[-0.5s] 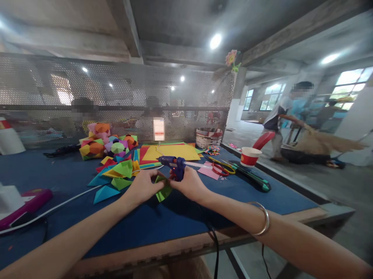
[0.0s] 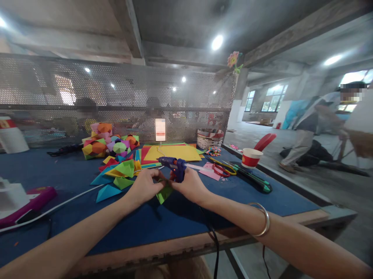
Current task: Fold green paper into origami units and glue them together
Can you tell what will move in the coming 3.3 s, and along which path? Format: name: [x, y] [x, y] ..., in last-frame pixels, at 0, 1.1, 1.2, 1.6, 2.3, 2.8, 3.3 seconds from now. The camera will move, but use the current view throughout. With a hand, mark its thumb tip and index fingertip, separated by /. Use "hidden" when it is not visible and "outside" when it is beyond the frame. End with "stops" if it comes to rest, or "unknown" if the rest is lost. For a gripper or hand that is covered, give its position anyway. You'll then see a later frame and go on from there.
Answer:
blue hot glue gun: [176, 165] [180, 162] [182, 161] [178, 163] [177, 165] [176, 166] [181, 161]
green folded paper unit: [164, 190] [165, 185] [164, 181] [162, 174] [164, 182] [166, 184] [163, 179]
left hand: [171, 179]/[165, 182] [167, 174]/[163, 177] [165, 171]/[162, 174] [164, 166]/[161, 166] [171, 178]/[166, 181] [170, 178]/[166, 181] [166, 171]/[165, 173]
right hand: [170, 182]/[171, 178] [168, 175]/[172, 176] [169, 170]/[174, 174] [163, 179]/[173, 177] [169, 182]/[171, 177] [171, 176]/[172, 172] [172, 169]/[173, 175]

